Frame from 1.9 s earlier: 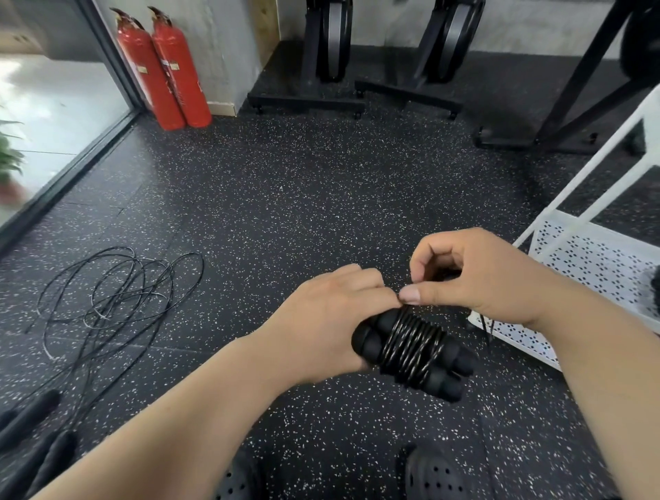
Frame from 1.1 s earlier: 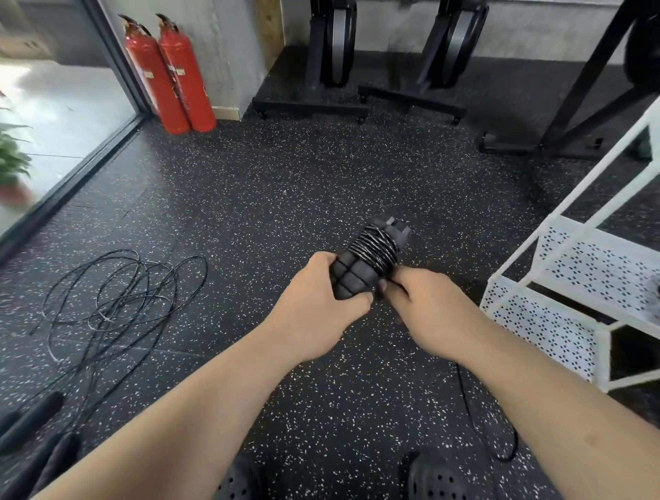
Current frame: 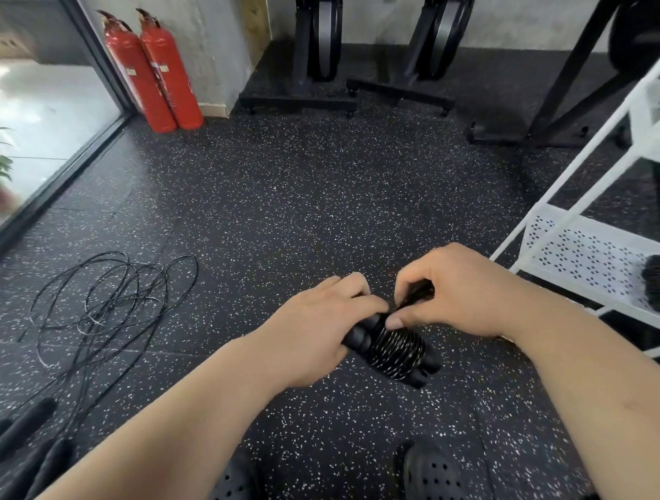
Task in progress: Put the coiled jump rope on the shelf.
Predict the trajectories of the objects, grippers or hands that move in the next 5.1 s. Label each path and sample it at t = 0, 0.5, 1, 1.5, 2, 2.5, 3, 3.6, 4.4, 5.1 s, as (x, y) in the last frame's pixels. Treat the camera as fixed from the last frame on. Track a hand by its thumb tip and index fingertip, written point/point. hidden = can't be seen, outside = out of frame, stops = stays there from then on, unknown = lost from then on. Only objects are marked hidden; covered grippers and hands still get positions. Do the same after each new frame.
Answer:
black jump rope, coiled around its handles: (394, 350) (410, 271) (344, 255) (368, 301) (349, 284) (397, 325) (388, 283) (346, 279) (346, 276) (332, 265)
left hand: (354, 341)/(389, 311) (384, 318)/(384, 261) (351, 268)/(325, 251) (362, 305)/(345, 291) (337, 268)/(323, 283) (377, 341)/(388, 296) (354, 290)/(352, 231) (335, 226)/(345, 239) (321, 211)/(377, 239) (312, 208)/(351, 214)
right hand: (385, 326)/(398, 310) (439, 267)/(430, 282) (356, 300)/(355, 303) (377, 274)/(379, 281) (363, 292)/(369, 295) (384, 301)/(393, 291) (385, 253)/(403, 239) (330, 269)/(350, 257) (357, 245)/(377, 217) (353, 239)/(346, 220)

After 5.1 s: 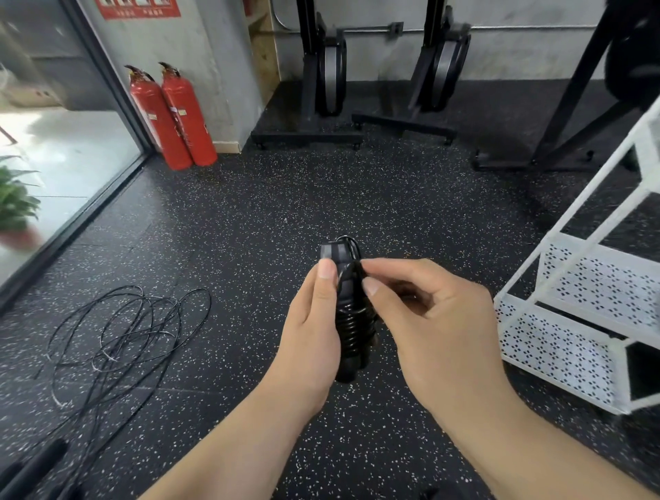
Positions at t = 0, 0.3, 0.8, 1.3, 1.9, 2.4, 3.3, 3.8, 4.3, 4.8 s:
black jump rope, coiled around its handles: (351, 312) (355, 315) (362, 325) (367, 324) (362, 304) (355, 304) (360, 336) (356, 328) (352, 319) (354, 316)
left hand: (331, 258)/(367, 259) (339, 263)/(371, 267) (351, 270)/(380, 280) (353, 269)/(382, 284) (355, 275)/(362, 258) (373, 286)/(371, 274) (373, 301)/(379, 297) (368, 287)/(378, 292) (363, 277)/(371, 282) (372, 275)/(373, 282)
right hand: (371, 286)/(363, 269) (363, 291)/(357, 274) (369, 294)/(373, 282) (379, 285)/(392, 262) (375, 278)/(378, 257) (378, 288)/(379, 269) (387, 295)/(385, 287) (382, 287)/(383, 284) (374, 297)/(379, 291) (379, 292)/(388, 283)

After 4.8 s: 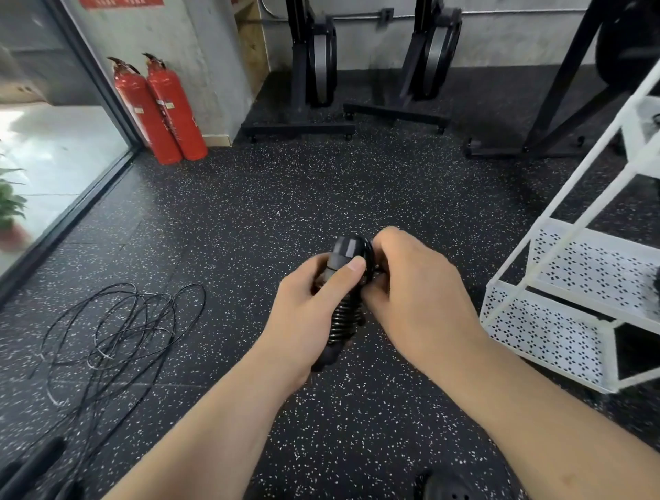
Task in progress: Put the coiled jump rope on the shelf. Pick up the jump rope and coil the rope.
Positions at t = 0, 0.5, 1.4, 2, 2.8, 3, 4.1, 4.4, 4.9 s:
black jump rope, coiled around its handles: (343, 304) (321, 303) (342, 308) (387, 303) (559, 323) (596, 325) outside outside (652, 274)
left hand: (360, 263)/(362, 270) (328, 251)/(354, 277) (343, 254)/(357, 282) (371, 244)/(405, 265) (542, 290)/(533, 282) (570, 286)/(568, 299) outside/(657, 293) outside/(631, 295) (645, 377)/(615, 316)
right hand: (368, 280)/(376, 270) (357, 262)/(352, 291) (360, 264)/(375, 298) (410, 268)/(401, 268) (605, 254)/(548, 289) (639, 262)/(585, 299) outside (641, 293)/outside (631, 281)/outside

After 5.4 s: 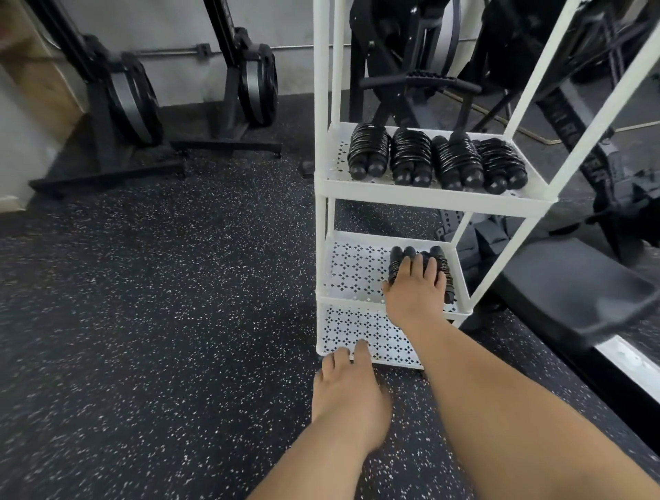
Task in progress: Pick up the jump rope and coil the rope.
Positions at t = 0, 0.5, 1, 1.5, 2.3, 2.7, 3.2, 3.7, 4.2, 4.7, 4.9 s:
left hand: (382, 379)/(360, 330) (283, 419)/(263, 355) outside outside outside outside outside outside outside outside outside
right hand: (388, 280)/(412, 257) (292, 320)/(305, 304) outside outside outside outside outside outside outside outside outside

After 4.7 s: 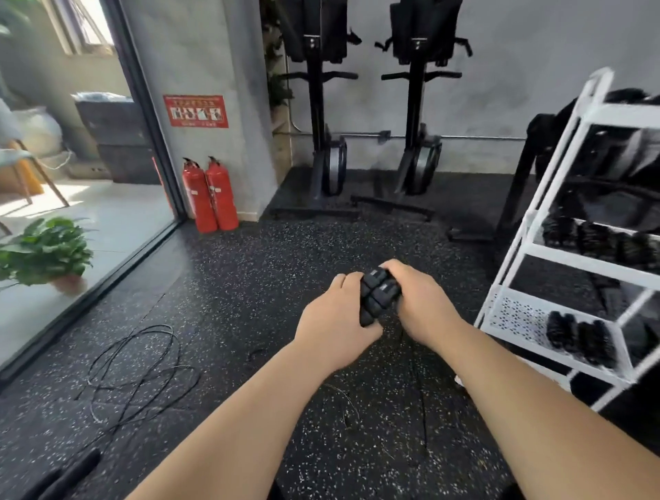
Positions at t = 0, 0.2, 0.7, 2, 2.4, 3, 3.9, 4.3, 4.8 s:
black jump rope with ribbed handles and loose cord: (376, 296) (389, 303) (374, 308) (362, 299) (360, 299) (353, 304) (300, 293) (341, 313) (312, 294)
left hand: (376, 319)/(367, 276) (390, 323)/(379, 288) (377, 327)/(364, 302) (373, 319)/(360, 304) (376, 313)/(357, 301) (356, 321)/(349, 310) (314, 281)/(313, 275) (357, 297)/(362, 292) (325, 281)/(328, 275)
right hand: (396, 292)/(377, 280) (407, 302)/(386, 282) (400, 298)/(375, 284) (380, 297)/(361, 273) (373, 290)/(358, 277) (376, 299)/(368, 297) (380, 297)/(383, 315) (370, 295)/(370, 310) (379, 291)/(380, 309)

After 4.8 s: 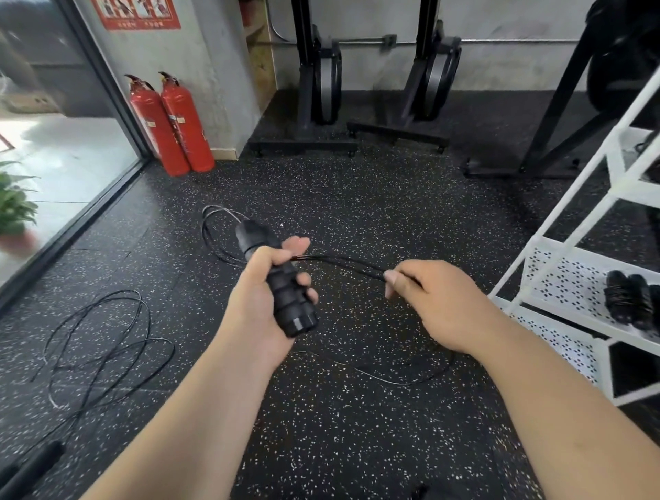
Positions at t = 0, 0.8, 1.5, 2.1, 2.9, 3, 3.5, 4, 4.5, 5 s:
black jump rope with ribbed handles and loose cord: (280, 280) (309, 290) (336, 303) (297, 282) (317, 292) (347, 308) (326, 296) (268, 279) (338, 295) (356, 294)
left hand: (300, 260)/(307, 245) (329, 270)/(340, 252) (364, 284)/(373, 264) (314, 257)/(323, 242) (337, 270)/(348, 254) (374, 290)/(382, 269) (351, 273)/(359, 257) (284, 254)/(285, 250) (340, 315)/(331, 290) (355, 319)/(355, 282)
right hand: (390, 270)/(391, 299) (385, 272)/(384, 295) (381, 278)/(381, 299) (386, 272)/(378, 299) (391, 269)/(387, 293) (380, 278)/(373, 293) (387, 276)/(384, 300) (404, 287)/(405, 308) (419, 276)/(417, 289) (393, 262)/(380, 244)

